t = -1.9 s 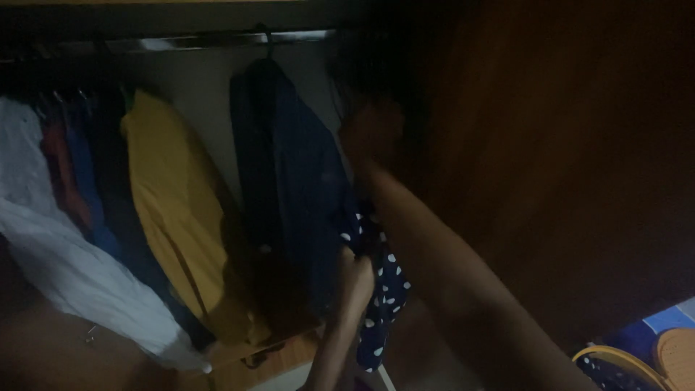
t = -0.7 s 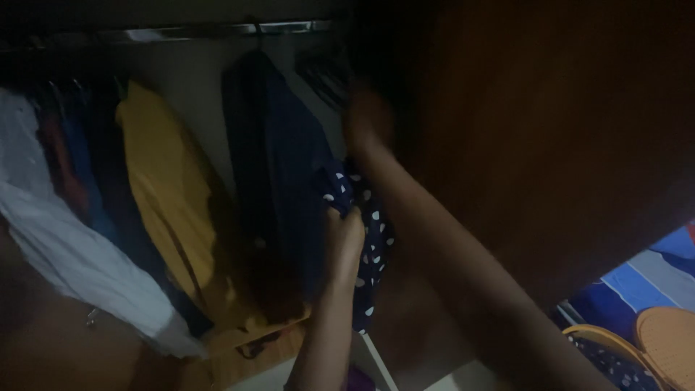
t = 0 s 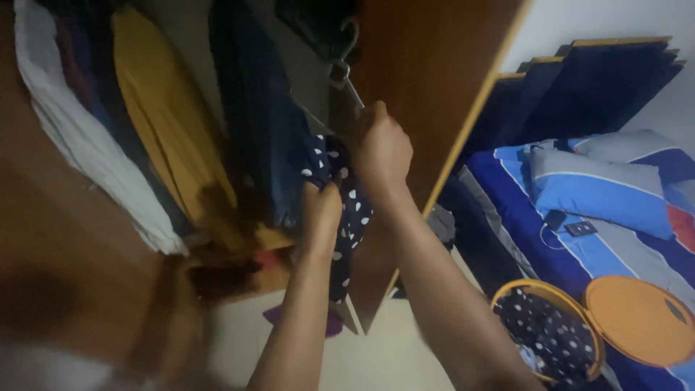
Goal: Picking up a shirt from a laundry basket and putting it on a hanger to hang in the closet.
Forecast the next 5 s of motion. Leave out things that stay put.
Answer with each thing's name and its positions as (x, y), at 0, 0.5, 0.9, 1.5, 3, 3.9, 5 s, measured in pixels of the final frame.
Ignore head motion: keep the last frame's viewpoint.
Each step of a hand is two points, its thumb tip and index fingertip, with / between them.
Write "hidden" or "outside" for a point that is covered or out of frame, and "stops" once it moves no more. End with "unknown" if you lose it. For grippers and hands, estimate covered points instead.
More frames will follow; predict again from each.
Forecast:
navy polka-dot garment: (345, 206) (405, 300) (473, 340) outside outside outside outside
grey plastic hanger: (342, 87) (440, 173) (534, 293) (650, 374) outside outside outside
left hand: (333, 179)/(337, 168) (396, 237)/(392, 223) (477, 301)/(462, 280) (597, 358)/(580, 338) outside outside outside
right hand: (357, 121)/(367, 116) (429, 204)/(439, 201) (531, 295)/(524, 288) (661, 365)/(648, 356) outside outside outside

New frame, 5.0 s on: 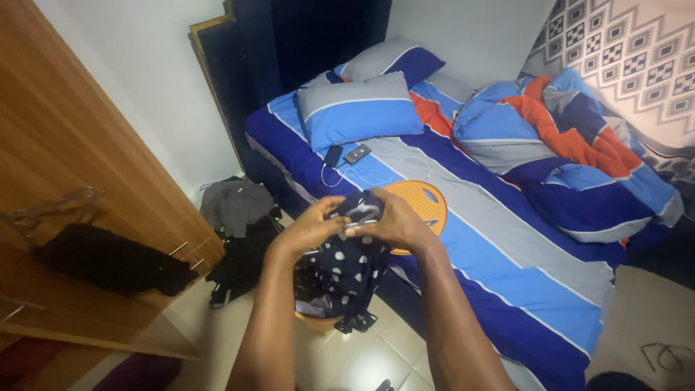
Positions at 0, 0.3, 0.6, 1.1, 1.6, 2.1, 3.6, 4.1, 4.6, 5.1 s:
navy polka-dot garment: (352, 258) (355, 272) (348, 279) (340, 261) (331, 243) (353, 230) (352, 246) (353, 257) (342, 232) (347, 244)
grey plastic hanger: (347, 223) (340, 241) (340, 243) (357, 233) (365, 236) (381, 180) (366, 192) (350, 204) (329, 185) (331, 185)
left hand: (345, 220)/(345, 204) (355, 232)/(355, 243) (352, 234)/(353, 239) (335, 213)/(340, 218) (297, 204)/(309, 200) (313, 263)/(311, 243) (328, 220)/(319, 231) (338, 216)/(336, 215) (311, 195)/(316, 196) (315, 198)/(316, 197)
right hand: (349, 236)/(363, 204) (352, 244)/(363, 201) (347, 250)/(358, 192) (366, 204)/(367, 177) (368, 251)/(362, 220) (383, 170)/(381, 174) (369, 178)/(374, 186) (343, 198)/(355, 197) (387, 192)/(390, 185) (374, 193)/(383, 200)

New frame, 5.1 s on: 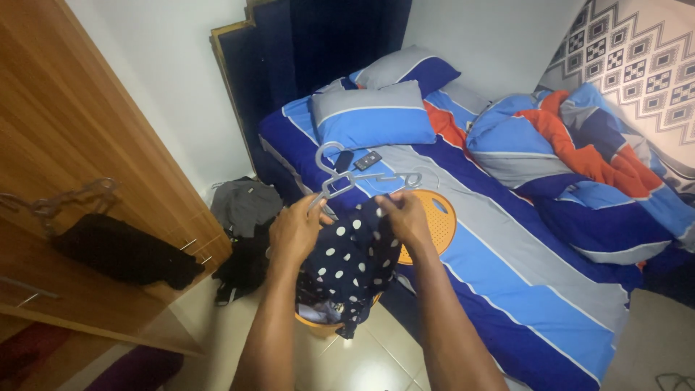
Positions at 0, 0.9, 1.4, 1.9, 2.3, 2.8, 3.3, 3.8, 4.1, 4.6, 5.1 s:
navy polka-dot garment: (353, 248) (337, 207) (335, 200) (353, 250) (373, 230) (376, 244) (366, 239) (356, 242) (364, 252) (370, 259) (367, 267)
grey plastic hanger: (339, 189) (324, 179) (329, 186) (368, 191) (386, 177) (391, 177) (401, 175) (381, 182) (375, 188) (375, 194) (367, 210)
left hand: (323, 201)/(324, 200) (323, 194)/(323, 186) (332, 193)/(336, 194) (374, 225)/(367, 204) (334, 209)/(318, 199) (326, 216)/(319, 208) (322, 209)/(311, 213) (317, 201)/(312, 200) (324, 208)/(309, 193) (340, 225)/(329, 225) (322, 235)/(310, 228)
right hand: (380, 198)/(389, 205) (310, 249)/(320, 230) (343, 199)/(337, 194) (369, 191)/(369, 190) (396, 173)/(399, 174) (401, 171)/(408, 170) (415, 167)/(424, 167) (395, 177)/(400, 173) (384, 185)/(388, 175) (382, 188)/(388, 178) (373, 212)/(380, 208)

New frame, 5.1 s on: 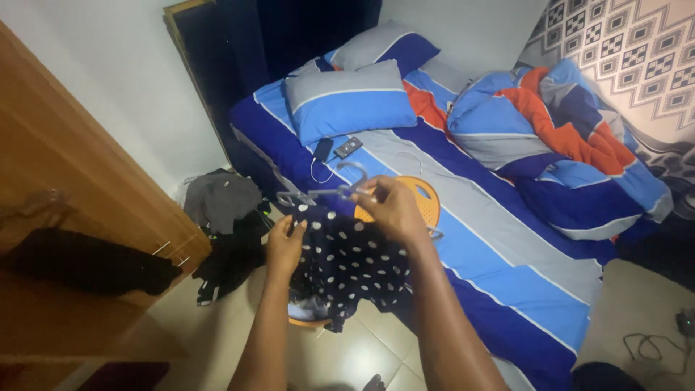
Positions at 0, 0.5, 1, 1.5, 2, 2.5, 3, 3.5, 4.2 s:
navy polka-dot garment: (353, 255) (352, 254) (334, 246) (335, 231) (332, 236) (333, 226) (339, 201) (399, 231) (340, 265)
grey plastic hanger: (350, 198) (349, 203) (345, 212) (347, 205) (348, 217) (360, 204) (381, 154) (419, 160) (344, 211)
navy polka-dot garment: (315, 295) (315, 295) (315, 295) (298, 279) (297, 275) (310, 277) (310, 277) (283, 303) (320, 371)
left hand: (306, 224)/(293, 218) (321, 220)/(317, 216) (310, 261)/(306, 257) (329, 302)/(322, 299) (349, 292)/(334, 281) (338, 301)/(328, 293) (303, 228)/(304, 223) (305, 173)/(295, 172) (326, 167)/(328, 173)
right hand: (356, 200)/(364, 195) (355, 209)/(360, 211) (351, 218)/(354, 223) (349, 219)/(352, 215) (351, 232)/(353, 229) (361, 222)/(363, 219) (386, 170)/(389, 170) (425, 172)/(427, 172) (326, 232)/(334, 214)

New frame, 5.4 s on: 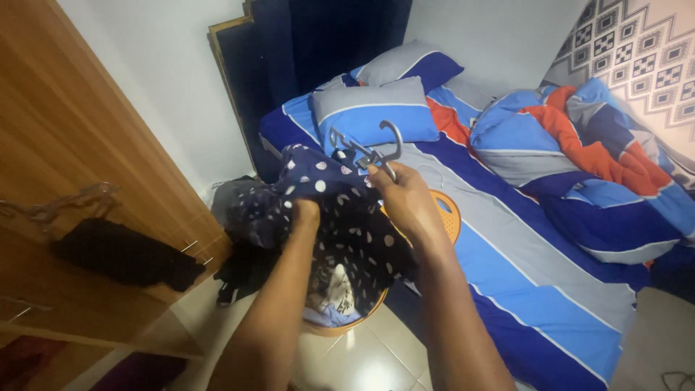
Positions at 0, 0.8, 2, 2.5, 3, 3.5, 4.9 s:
navy polka-dot garment: (369, 237) (359, 250) (388, 207) (374, 210) (385, 205) (388, 245) (382, 245)
grey plastic hanger: (369, 160) (362, 157) (407, 141) (384, 143) (394, 141) (361, 171) (362, 163)
navy polka-dot garment: (288, 195) (314, 198) (333, 256) (337, 253) (336, 260) (333, 257) (329, 241)
left hand: (303, 195)/(289, 190) (315, 234)/(307, 226) (326, 228)/(298, 209) (351, 203)/(347, 201) (340, 214)/(342, 224) (356, 206)/(351, 210) (348, 198)/(345, 186)
right hand: (372, 167)/(374, 182) (357, 169)/(358, 186) (399, 145)/(400, 165) (385, 153)/(386, 170) (392, 153)/(392, 169) (359, 181)/(356, 180) (358, 193)/(359, 188)

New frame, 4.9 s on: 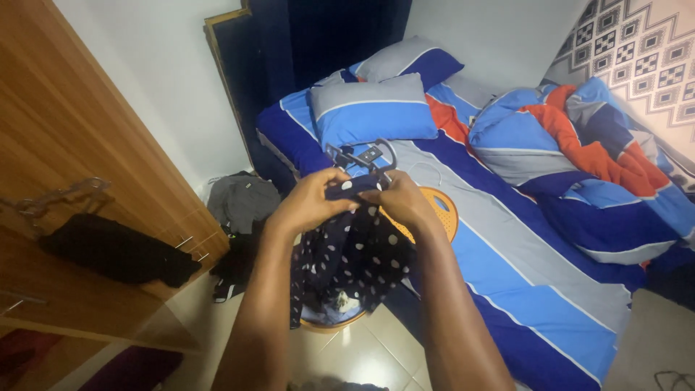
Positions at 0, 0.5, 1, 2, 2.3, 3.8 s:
navy polka-dot garment: (386, 250) (389, 231) (388, 252) (404, 262) (406, 252) (399, 260)
grey plastic hanger: (367, 166) (371, 161) (361, 160) (381, 176) (396, 160) (414, 166)
navy polka-dot garment: (331, 244) (340, 237) (324, 214) (337, 229) (348, 236) (370, 250)
left hand: (352, 202)/(349, 189) (305, 199)/(312, 209) (366, 193)/(365, 179) (335, 220)/(332, 217) (329, 212)/(329, 209) (366, 194)/(373, 208)
right hand: (362, 197)/(363, 191) (361, 189)/(370, 176) (373, 199)/(362, 185) (390, 202)/(389, 196) (394, 187)/(391, 186) (399, 187)/(399, 186)

